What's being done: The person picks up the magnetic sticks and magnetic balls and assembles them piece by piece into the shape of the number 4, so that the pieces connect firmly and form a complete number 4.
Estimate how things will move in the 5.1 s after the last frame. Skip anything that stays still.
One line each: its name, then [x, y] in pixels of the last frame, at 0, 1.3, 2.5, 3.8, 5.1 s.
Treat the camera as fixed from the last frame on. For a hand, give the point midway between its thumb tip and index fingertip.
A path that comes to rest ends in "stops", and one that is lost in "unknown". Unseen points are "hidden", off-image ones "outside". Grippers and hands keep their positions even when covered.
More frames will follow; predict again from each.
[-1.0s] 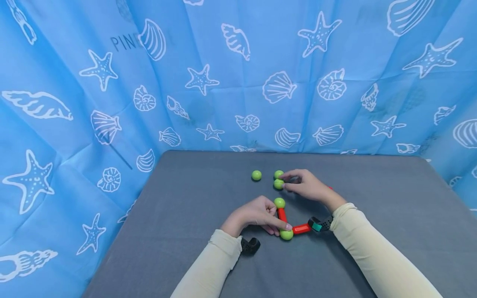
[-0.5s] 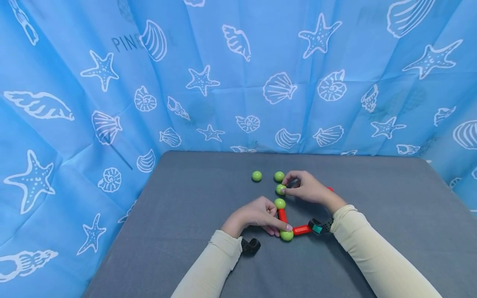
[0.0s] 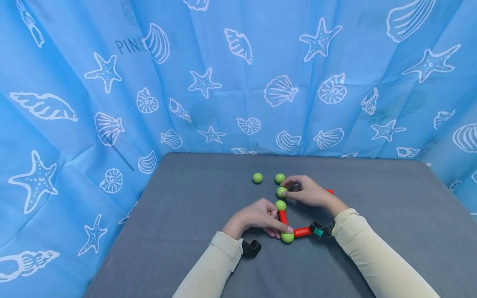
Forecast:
green magnetic ball: [282, 193] [314, 220] [319, 227] [319, 230] [320, 232]
right hand: [286, 192] [321, 217] [325, 223] [325, 227] [323, 221]

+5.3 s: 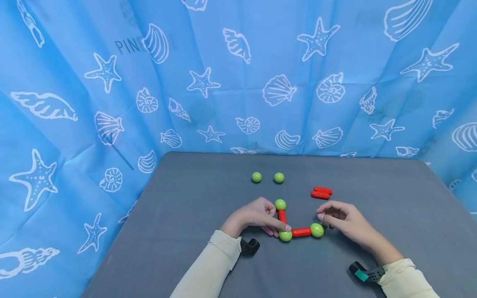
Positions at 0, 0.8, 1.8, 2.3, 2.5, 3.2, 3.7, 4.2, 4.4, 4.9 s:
red magnetic stick: [323, 190] [323, 190] [322, 190] [323, 190] [323, 189] [326, 185] [322, 183] [318, 197] [317, 202] [315, 210]
right hand: [323, 213] [330, 182] [326, 188] [327, 189] [327, 187] [332, 183] [330, 183] [326, 197] [324, 200] [320, 205]

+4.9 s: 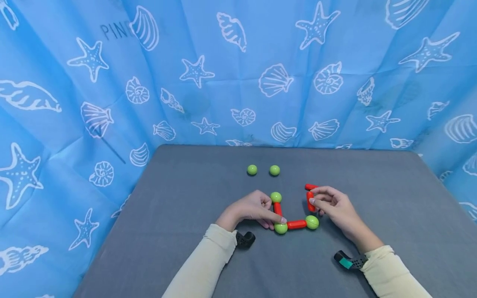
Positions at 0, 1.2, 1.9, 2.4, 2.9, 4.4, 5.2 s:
left hand: [277, 217] [277, 217] [277, 217] [277, 217] [277, 217] [255, 164] [258, 169]

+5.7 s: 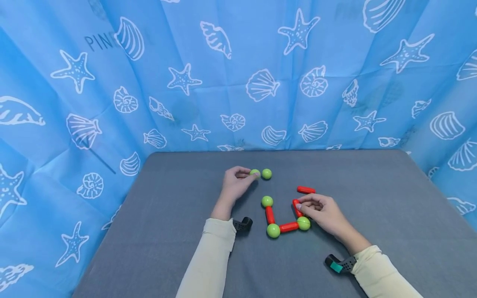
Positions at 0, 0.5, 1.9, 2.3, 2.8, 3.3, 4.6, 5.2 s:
green magnetic ball: [303, 223] [303, 223] [303, 223] [303, 223] [303, 223] [303, 223] [297, 223] [294, 219]
green magnetic ball: [255, 175] [292, 188] [291, 196] [291, 196] [291, 196] [291, 196] [291, 196] [290, 192]
red and green stick-and-ball assembly: [271, 219] [271, 219] [271, 219] [271, 219] [271, 219] [270, 219] [266, 212] [264, 208]
left hand: [260, 173] [296, 187] [289, 187] [281, 183] [277, 189] [270, 195] [267, 208] [268, 204]

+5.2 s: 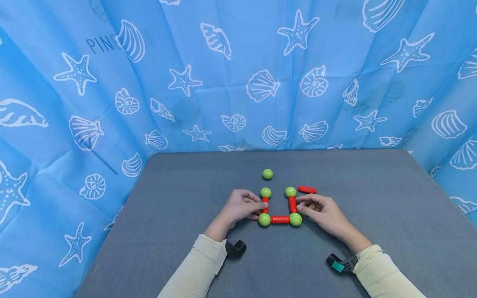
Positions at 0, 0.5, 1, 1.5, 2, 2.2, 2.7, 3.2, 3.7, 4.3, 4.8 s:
red magnetic stick: [307, 190] [307, 190] [309, 191] [309, 192] [311, 194] [312, 195] [309, 198] [307, 201] [304, 221] [299, 231] [298, 234]
right hand: [303, 204] [320, 189] [318, 193] [316, 194] [315, 194] [314, 195] [313, 199] [312, 200] [309, 220] [305, 231] [305, 233]

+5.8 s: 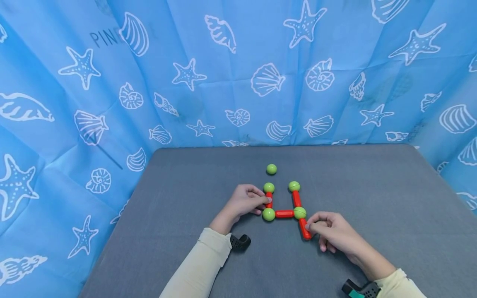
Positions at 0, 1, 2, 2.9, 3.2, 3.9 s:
right hand: [311, 226] [309, 227] [308, 223] [311, 209] [307, 183] [280, 164]

